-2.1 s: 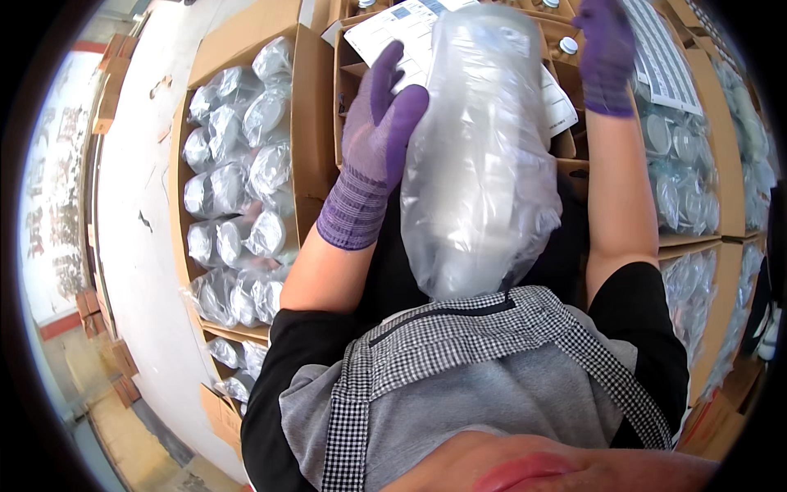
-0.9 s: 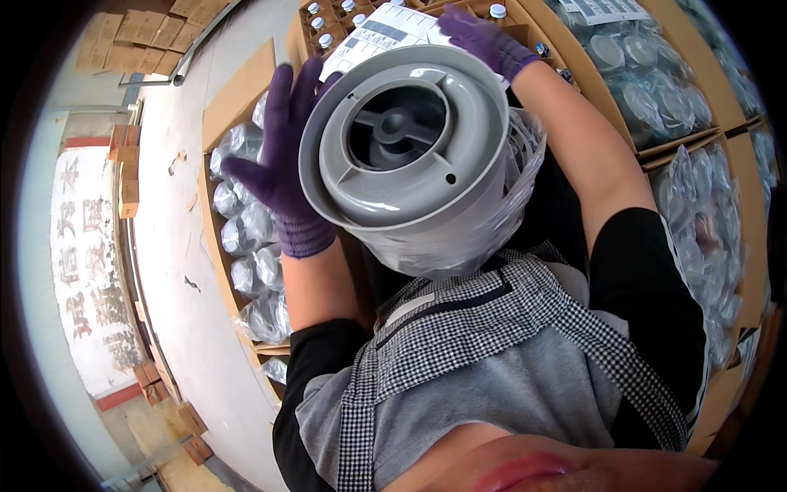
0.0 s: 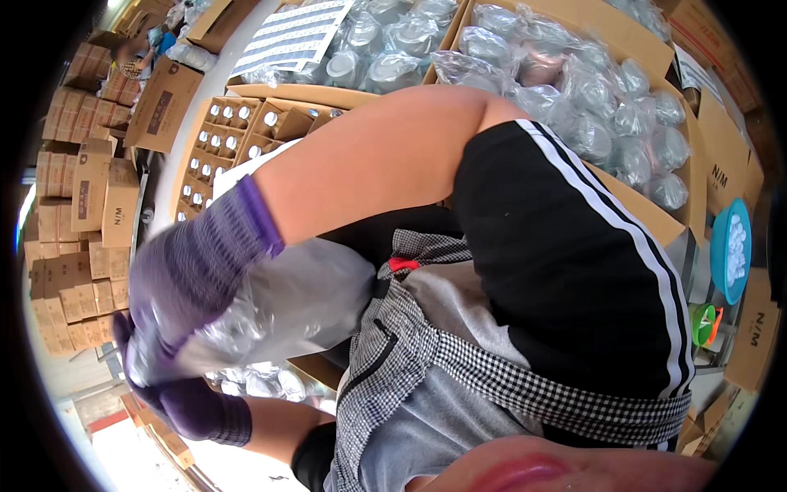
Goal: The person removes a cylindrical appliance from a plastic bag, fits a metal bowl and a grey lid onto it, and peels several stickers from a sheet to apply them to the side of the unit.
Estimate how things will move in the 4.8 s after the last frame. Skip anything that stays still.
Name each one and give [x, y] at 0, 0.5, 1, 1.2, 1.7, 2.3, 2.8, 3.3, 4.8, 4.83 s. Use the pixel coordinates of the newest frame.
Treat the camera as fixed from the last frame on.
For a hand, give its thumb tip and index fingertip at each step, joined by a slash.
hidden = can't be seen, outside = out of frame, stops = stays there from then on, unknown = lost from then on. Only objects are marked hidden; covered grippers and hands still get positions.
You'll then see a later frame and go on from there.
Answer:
grey vacuum flask in plastic wrap: [264, 307] [246, 353] [489, 49] [515, 60] [553, 58] [543, 66] [539, 90] hidden hidden hidden
pink vacuum flask body: [539, 64] [539, 64] [539, 64] [539, 64] [539, 64] [539, 64] [539, 64] [481, 56] [479, 67] [478, 64]
clear plastic bag: [539, 61] [539, 61] [539, 61] [539, 61] [539, 61] [539, 61] [539, 61] [485, 54] [488, 66] [487, 62]
left hand: [166, 342]/[156, 327] [274, 294]/[284, 269] [467, 57]/[467, 47] [493, 66]/[496, 52] [542, 102]/[540, 103] [544, 103]/[539, 103] [533, 135]/[533, 130] [424, 151]/[414, 112] [397, 222]/[395, 202] [397, 222]/[394, 202]
right hand: [158, 348]/[152, 305] [177, 187]/[164, 180] [570, 46]/[559, 43] [561, 63]/[553, 48] [550, 18]/[544, 9] [528, 50]/[522, 38] [524, 72]/[519, 59] [516, 73]/[512, 68] [481, 57]/[480, 51] [482, 53]/[481, 49]

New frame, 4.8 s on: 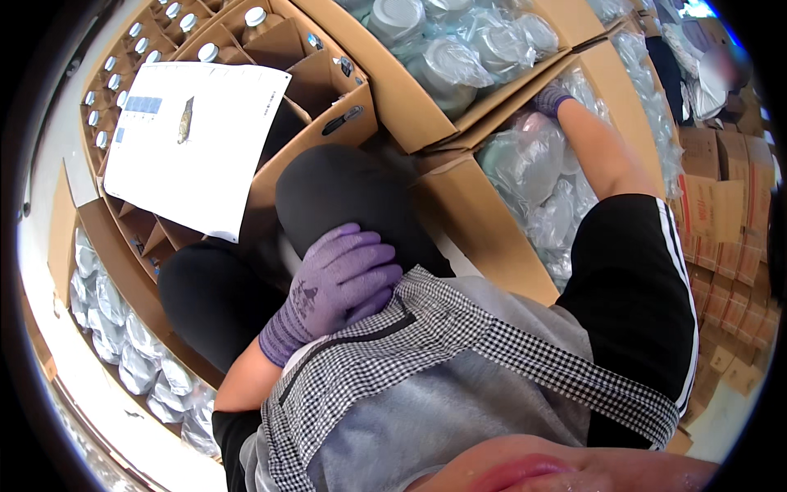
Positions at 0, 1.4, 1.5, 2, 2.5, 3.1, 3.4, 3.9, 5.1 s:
pink vacuum flask body: [531, 119] [643, 102] [572, 81] [251, 318] [215, 316] [144, 337] [158, 357] [189, 386] [182, 293]
round grey flask lid: hidden outside outside [147, 401] [112, 377] [133, 249] [129, 278] [118, 323] [76, 138]
clear plastic bag: [534, 117] [633, 119] [564, 102] [231, 317] [250, 365] [244, 362] stops
left hand: [386, 294]/[396, 271] [401, 285]/[374, 193] [357, 279]/[232, 114] [189, 388]/[127, 350] [84, 329]/[120, 270] [115, 364]/[100, 270] [118, 457]/[74, 342] [102, 405]/[81, 265] [138, 130]/[105, 100]
right hand: [525, 93]/[524, 86] [739, 141]/[737, 113] [722, 122]/[705, 81] [178, 183]/[172, 149] [337, 344]/[300, 303] [128, 146]/[122, 128] [159, 150]/[137, 80] [131, 267]/[79, 141] [145, 110]/[123, 78]

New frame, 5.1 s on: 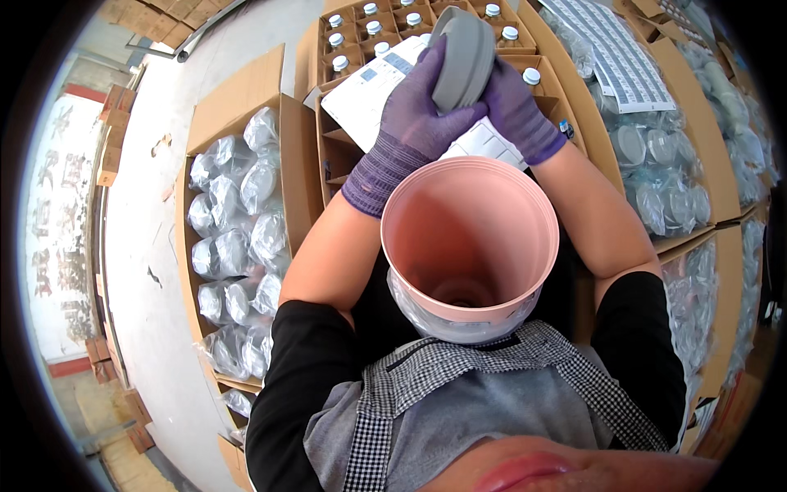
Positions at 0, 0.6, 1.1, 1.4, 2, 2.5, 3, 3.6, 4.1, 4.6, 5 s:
pink vacuum flask body: [469, 246] [469, 246] [469, 246] [469, 246] [469, 246] [469, 246] [469, 246] [469, 246] [469, 246] [468, 303] [469, 297]
round grey flask lid: [462, 59] [442, 71] [464, 73] [427, 118] [423, 125] [423, 125] [423, 125] [423, 125] [402, 110] [492, 214] [475, 227]
shiny silver flask liner: [531, 81] [531, 81] [531, 81] [524, 81] [563, 36] [470, 113] [469, 210] [457, 221] [458, 227] hidden hidden
left hand: [477, 103]/[450, 50] [445, 93]/[428, 70] [466, 121]/[476, 71] [391, 96]/[402, 101] [422, 18]/[468, 48] [410, 151]/[384, 57] [457, 268]/[442, 166] [412, 275]/[465, 170] [333, 109]/[346, 83] [390, 314]/[452, 156] [414, 343]/[460, 188]
right hand: [455, 86]/[454, 46] [436, 101]/[452, 52] [456, 107]/[434, 72] [512, 79]/[527, 70] [538, 44]/outside [590, 151]/[523, 63] [509, 244]/[495, 139] [472, 107]/[462, 87] [388, 116]/[390, 93] [585, 50]/[489, 57] [535, 156]/[473, 148]

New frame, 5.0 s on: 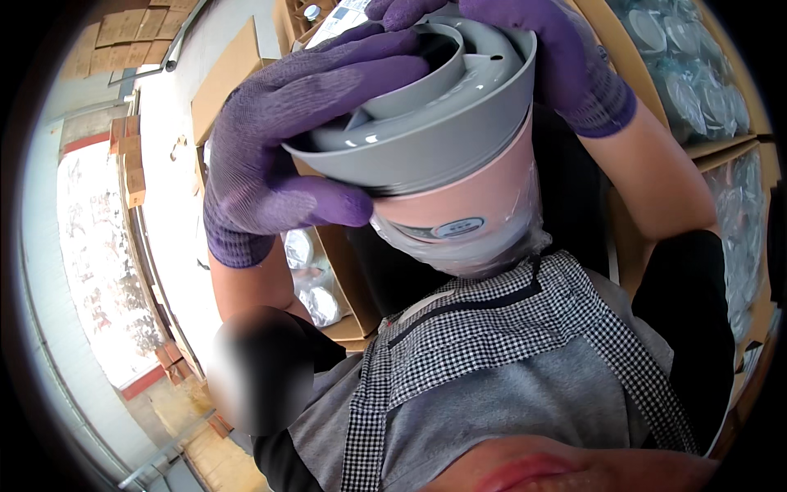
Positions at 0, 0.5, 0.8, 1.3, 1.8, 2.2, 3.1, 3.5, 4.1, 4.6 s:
pink vacuum flask body: [457, 203] [451, 197] [430, 219] [416, 203] [458, 199] [450, 217] [469, 179] [433, 179] [437, 157] [438, 168]
round grey flask lid: [418, 105] [423, 83] [417, 100] [402, 72] [469, 43] [482, 114] [495, 70] [426, 63] [416, 36] [396, 42]
small metal blade: hidden hidden hidden hidden hidden hidden hidden hidden [492, 108] [477, 117]
clear plastic bag: [473, 252] [473, 252] [473, 252] [452, 237] [470, 242] [462, 240] [477, 229] [463, 223] [473, 225] [475, 228]
black quality label sticker: [443, 229] [443, 229] [443, 229] [443, 229] [443, 229] [443, 229] [443, 229] [443, 229] [443, 229] [403, 158]
left hand: [361, 265]/[396, 67] [258, 113]/[330, 1] [322, 91]/[302, 1] [354, 137]/[306, 17] [410, 113]/[414, 45] [316, 95]/[373, 35] [358, 102]/[355, 50] [397, 141]/[372, 75] [358, 42]/[371, 45] [411, 141]/[429, 96]
right hand: [485, 6]/[407, 22] outside [497, 91]/[357, 49] outside/[411, 15] outside [495, 113]/[441, 86] outside [439, 29]/[434, 13] [503, 111]/[511, 96] [488, 132]/[489, 115]

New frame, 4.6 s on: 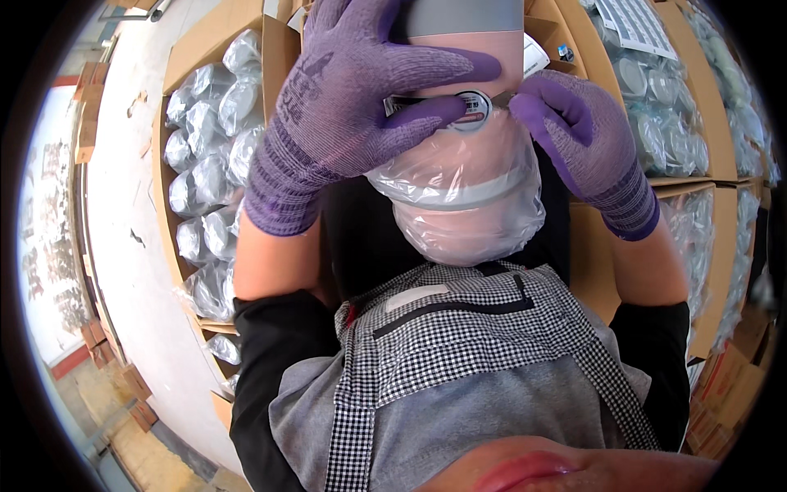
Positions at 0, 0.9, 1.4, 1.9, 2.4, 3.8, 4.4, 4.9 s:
pink vacuum flask body: [457, 135] [464, 122] [464, 91] [466, 125] [525, 201] [449, 134] [438, 143] [432, 138]
round grey flask lid: [457, 15] [481, 7] [471, 11] [472, 20] [598, 71] [460, 37] [443, 35] [439, 26]
small metal blade: [504, 98] [523, 117] hidden hidden hidden hidden hidden hidden
clear plastic bag: [461, 209] [469, 200] [460, 158] [462, 199] [504, 254] [457, 211] [462, 208] [425, 200]
left hand: [459, 96]/[496, 61] [475, 78]/outside [427, 23]/outside outside [614, 131]/[630, 46] [434, 160]/[420, 137] [413, 176]/[406, 165] [374, 167]/[382, 132]
right hand: [517, 110]/[510, 101] [484, 141]/[491, 106] [556, 30]/[566, 26] [595, 53]/outside [635, 56]/[608, 41] [483, 164]/[505, 95] [487, 116]/[458, 86] [504, 105]/[482, 88]

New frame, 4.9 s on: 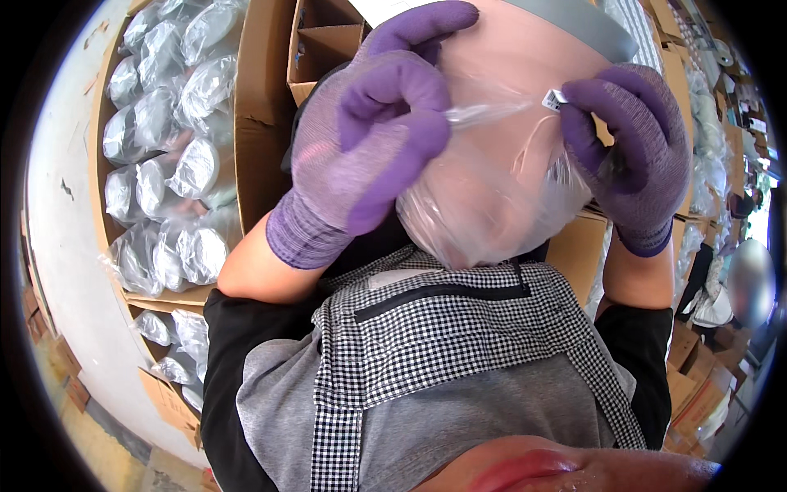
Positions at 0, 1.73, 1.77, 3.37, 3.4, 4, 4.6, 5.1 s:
pink vacuum flask body: [510, 123] [515, 135] [516, 137] [541, 128] [541, 128] [547, 129] [565, 113] [574, 107]
round grey flask lid: [578, 22] [604, 34] [607, 37] [547, 19] [547, 19] [586, 31] [597, 29] [592, 34]
small metal blade: hidden [623, 156] [625, 151] [607, 161] [607, 162] [583, 139] hidden hidden
clear plastic bag: [486, 191] [465, 186] [466, 187] [514, 221] stops
white and blue barcode sticker: [555, 100] [594, 112] [597, 110] [546, 82] [545, 82] [533, 80] [531, 53] [509, 67]
left hand: [441, 136]/[463, 96] [605, 37]/[581, 3] [604, 32]/[581, 1] [529, 83]/[542, 69] [526, 83]/[537, 67] [541, 101]/[543, 71] [543, 70]/[547, 42] [525, 60]/[524, 50]
right hand: [573, 115]/[575, 95] [556, 134]/[596, 112] [560, 127]/[596, 111] [562, 142]/[582, 100] [563, 143]/[583, 100] [564, 114]/[579, 85] [578, 84]/[578, 78] [552, 102]/[552, 115]

